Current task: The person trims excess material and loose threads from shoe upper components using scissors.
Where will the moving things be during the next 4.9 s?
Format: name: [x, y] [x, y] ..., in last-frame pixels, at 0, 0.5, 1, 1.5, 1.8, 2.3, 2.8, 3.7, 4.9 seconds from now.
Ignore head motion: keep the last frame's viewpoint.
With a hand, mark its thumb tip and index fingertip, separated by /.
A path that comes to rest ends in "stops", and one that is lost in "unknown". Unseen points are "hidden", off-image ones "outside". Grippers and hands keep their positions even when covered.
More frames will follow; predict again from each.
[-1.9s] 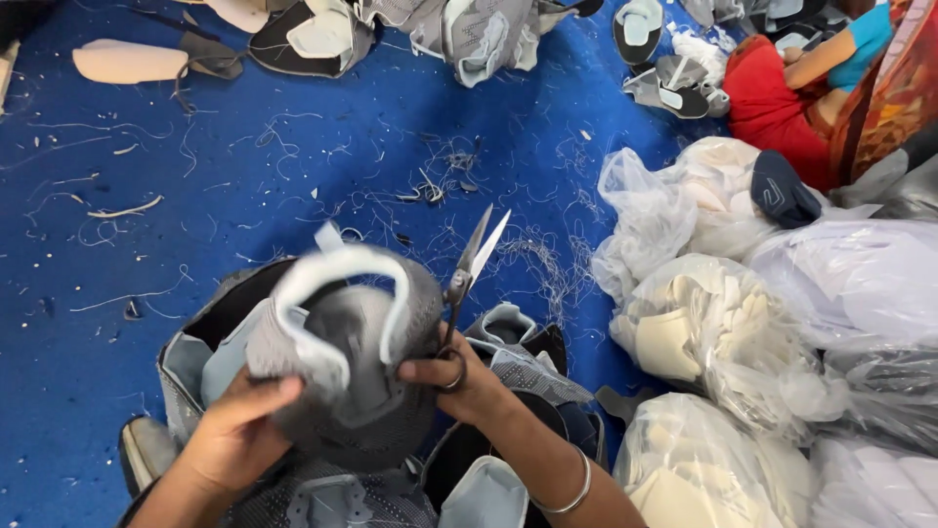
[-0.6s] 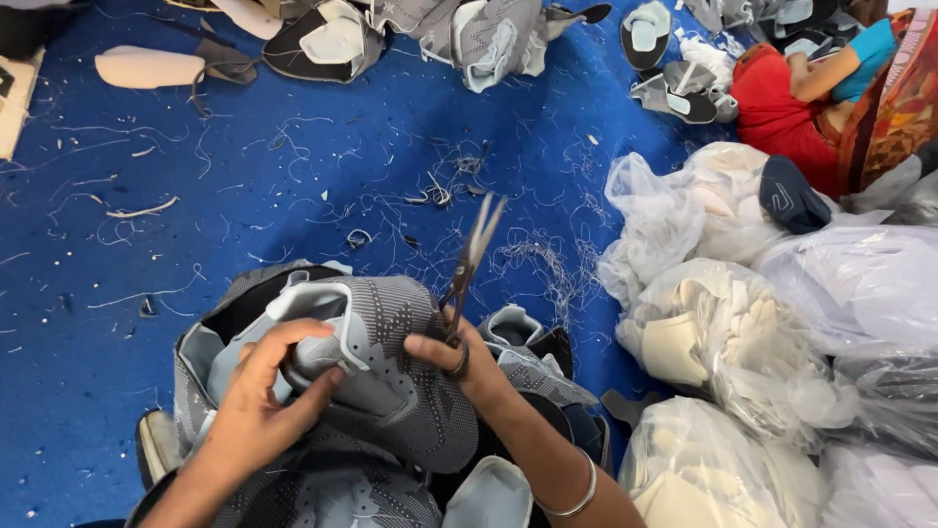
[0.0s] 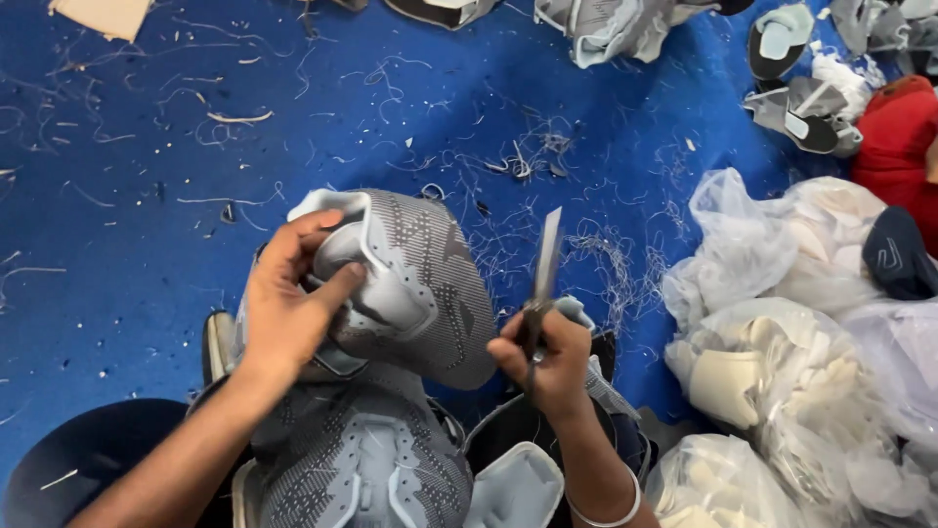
metal scissors: [538, 305] [463, 315] [435, 315] [420, 316] [431, 313] [415, 324] [410, 323] [529, 250] [451, 281]
gray knit shoe upper: [396, 286] [386, 276] [384, 276] [383, 269] [372, 275] [379, 267] [395, 256] [392, 283] [309, 182]
left hand: [361, 271]/[338, 215] [350, 261]/[346, 250] [350, 276]/[352, 250] [336, 262]/[338, 250] [350, 270]/[344, 250] [318, 270]/[332, 247] [319, 258]/[328, 249] [351, 290]/[341, 262] [345, 253]/[332, 214]
right hand: [497, 344]/[509, 337] [458, 379]/[481, 372] [440, 364]/[456, 384] [436, 373]/[454, 389] [440, 366]/[456, 383] [446, 367]/[451, 395] [440, 362]/[450, 394] [519, 326]/[476, 292] [446, 344]/[456, 347]

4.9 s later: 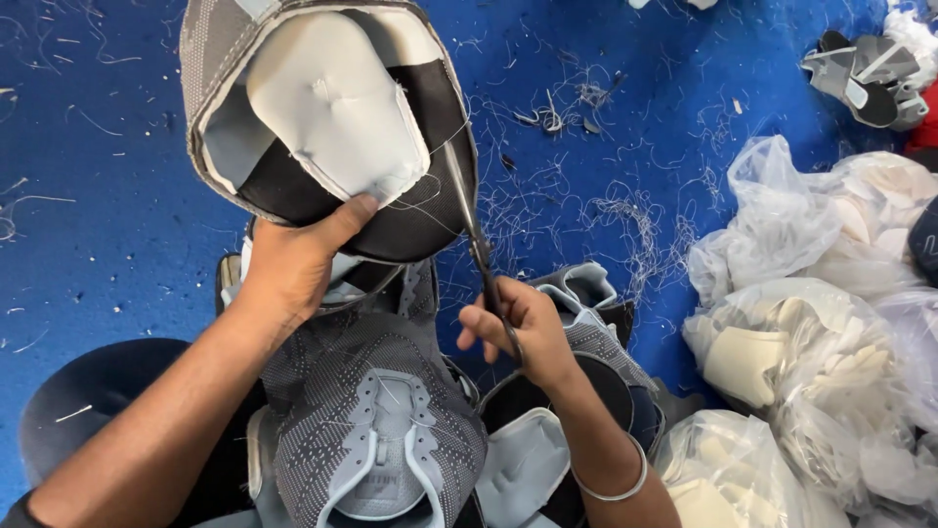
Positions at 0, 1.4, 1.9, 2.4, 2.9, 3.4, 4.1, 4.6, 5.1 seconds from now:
metal scissors: [478, 249] [466, 267] [467, 268] [453, 278] [457, 280] [466, 272] [582, 225] [460, 259] [472, 242]
gray knit shoe upper: [334, 125] [323, 118] [335, 125] [328, 118] [349, 133] [348, 134] [288, 107] [314, 120] [333, 129]
left hand: [369, 209]/[357, 163] [361, 203]/[351, 159] [366, 210]/[353, 150] [356, 197]/[343, 145] [381, 223]/[365, 151] [384, 225]/[369, 157] [327, 171]/[321, 145] [340, 181]/[327, 141] [359, 193]/[345, 154]
right hand: [467, 315]/[477, 318] [526, 313]/[498, 351] [509, 328]/[492, 356] [519, 329]/[482, 360] [536, 328]/[497, 360] [531, 327]/[500, 358] [572, 279]/[529, 297] [437, 323]/[490, 318] [467, 286]/[511, 302]

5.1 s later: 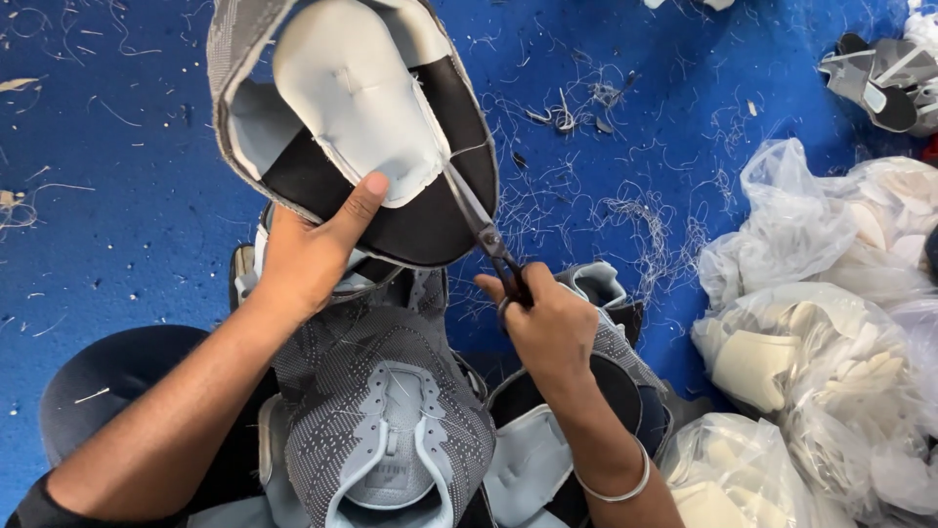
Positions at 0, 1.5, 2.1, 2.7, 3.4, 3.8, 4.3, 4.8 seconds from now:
metal scissors: [488, 238] [462, 259] [559, 219] [612, 224] [541, 222] [449, 270] [471, 253] [476, 248]
gray knit shoe upper: [356, 120] [360, 125] [423, 167] [457, 223] [432, 251] [381, 226] [396, 248] [400, 256]
left hand: [380, 184]/[367, 145] [383, 188]/[368, 150] [411, 233]/[410, 187] [415, 219]/[365, 168] [401, 214]/[362, 177] [357, 165]/[375, 152] [369, 178]/[380, 158] [380, 184]/[397, 169]
right hand: [482, 281]/[526, 298] [458, 309]/[507, 314] [507, 272]/[521, 269] [521, 273]/[529, 236] [499, 279]/[514, 276] [481, 314]/[499, 300] [497, 289]/[521, 287] [498, 289]/[526, 289]

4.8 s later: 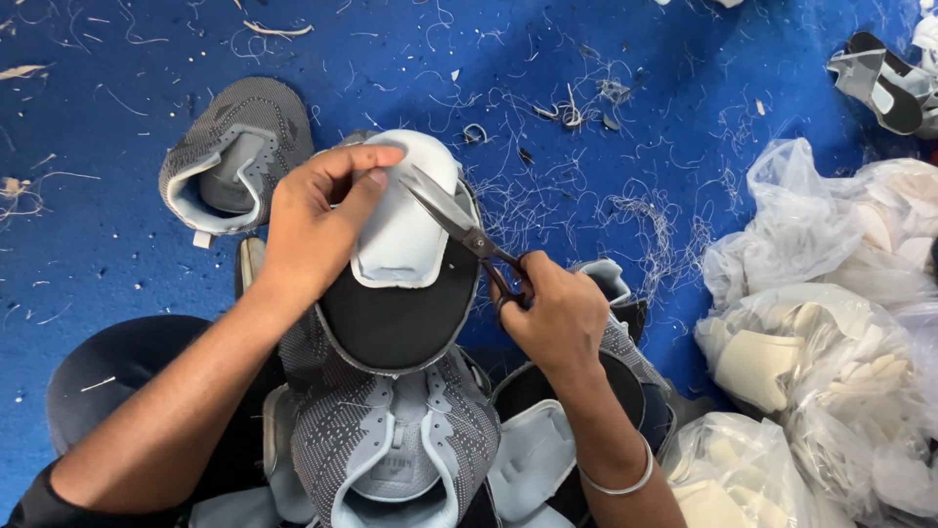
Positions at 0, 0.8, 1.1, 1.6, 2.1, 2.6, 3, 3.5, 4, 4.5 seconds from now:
metal scissors: [475, 241] [597, 223] [618, 240] [610, 212] [643, 226] [692, 210] [690, 228] [653, 402] [663, 487] [899, 374]
gray knit shoe upper: [399, 249] [458, 229] [468, 206] [431, 155] [492, 229] [570, 206] hidden hidden hidden hidden
gray shoe upper with black lining: [536, 437] [536, 437] [536, 437] [536, 437] [536, 437] [536, 437] [536, 437] [536, 437] [536, 437] [586, 469]
left hand: [378, 176]/[395, 160] [415, 228]/[425, 199] [397, 191]/[368, 159] [379, 195]/[361, 147] [408, 203]/[430, 206] [346, 162]/[356, 162] [353, 184]/[352, 174] [411, 343]/[425, 293] [425, 329]/[438, 276] [429, 325]/[440, 276]
right hand: [497, 282]/[525, 283] [517, 278]/[514, 235] [519, 289]/[532, 239] [572, 247]/[542, 248] [548, 268]/[555, 222] [657, 233]/[639, 229] [674, 228]/[644, 240] [611, 437]/[649, 382] [623, 477]/[662, 480] [838, 340]/[818, 366]

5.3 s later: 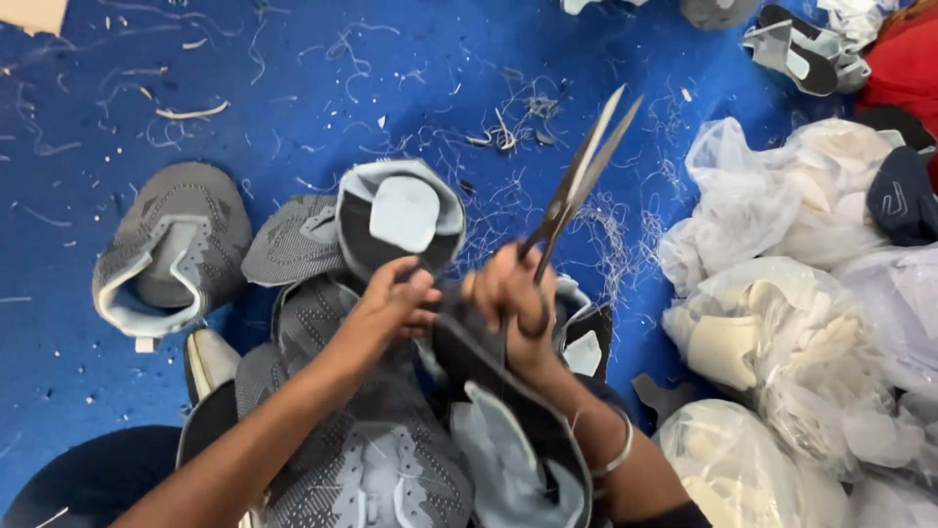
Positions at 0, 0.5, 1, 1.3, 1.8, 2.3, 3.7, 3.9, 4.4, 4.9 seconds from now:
metal scissors: [557, 217] [484, 247] [461, 247] [402, 279] [403, 278] [420, 262] [571, 210] [526, 204] [463, 229] [431, 249]
gray knit shoe upper: [454, 301] [401, 333] [404, 187] [228, 132] [315, 106] [307, 127] [422, 210] [389, 211] [301, 158] [304, 153]
gray knit shoe upper: [400, 223] [428, 255] [418, 283] [394, 228] stops
gray shoe upper with black lining: [513, 433] [490, 450] [470, 424] [458, 359] stops
left hand: [424, 280]/[428, 266] [381, 335]/[409, 279] [319, 256]/[335, 208] [306, 210]/[291, 181] [279, 208]/[269, 150] [297, 204]/[289, 172] [327, 234]/[367, 234] [330, 221]/[354, 212] [281, 203]/[266, 169] [295, 210]/[289, 177]
right hand: [513, 258]/[506, 283] [467, 303]/[451, 326] [448, 299]/[438, 314] [407, 345]/[439, 321] [439, 321]/[454, 318] [410, 327]/[464, 295] [489, 272]/[490, 240] [483, 249]/[473, 246] [449, 287]/[469, 285] [433, 306]/[479, 297]

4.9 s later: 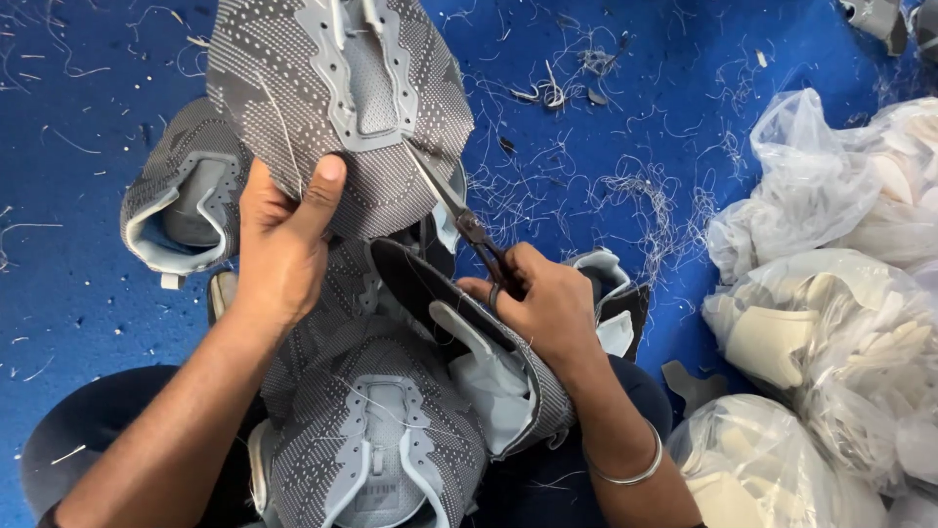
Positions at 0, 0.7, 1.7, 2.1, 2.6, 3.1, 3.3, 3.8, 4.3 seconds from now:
metal scissors: [467, 224] [473, 220] [463, 232] [521, 201] [609, 207] [702, 235] [657, 224] [504, 219] [566, 196]
gray knit shoe upper: [344, 103] [346, 114] [372, 129] [378, 132] [428, 183] [469, 198] [451, 195] [375, 122] [391, 139]
left hand: [328, 166]/[325, 127] [339, 176]/[335, 137] [353, 177]/[353, 138] [349, 178]/[342, 129] [386, 243]/[390, 166] [423, 264]/[441, 221] [362, 177]/[402, 181] [323, 152]/[339, 120] [387, 199]/[383, 171]
right hand: [463, 285]/[512, 281] [465, 274]/[518, 285] [451, 280]/[511, 284] [488, 257]/[515, 268] [520, 258]/[532, 230] [556, 253]/[600, 222] [529, 259]/[566, 237] [480, 264]/[513, 255] [515, 239]/[527, 240]

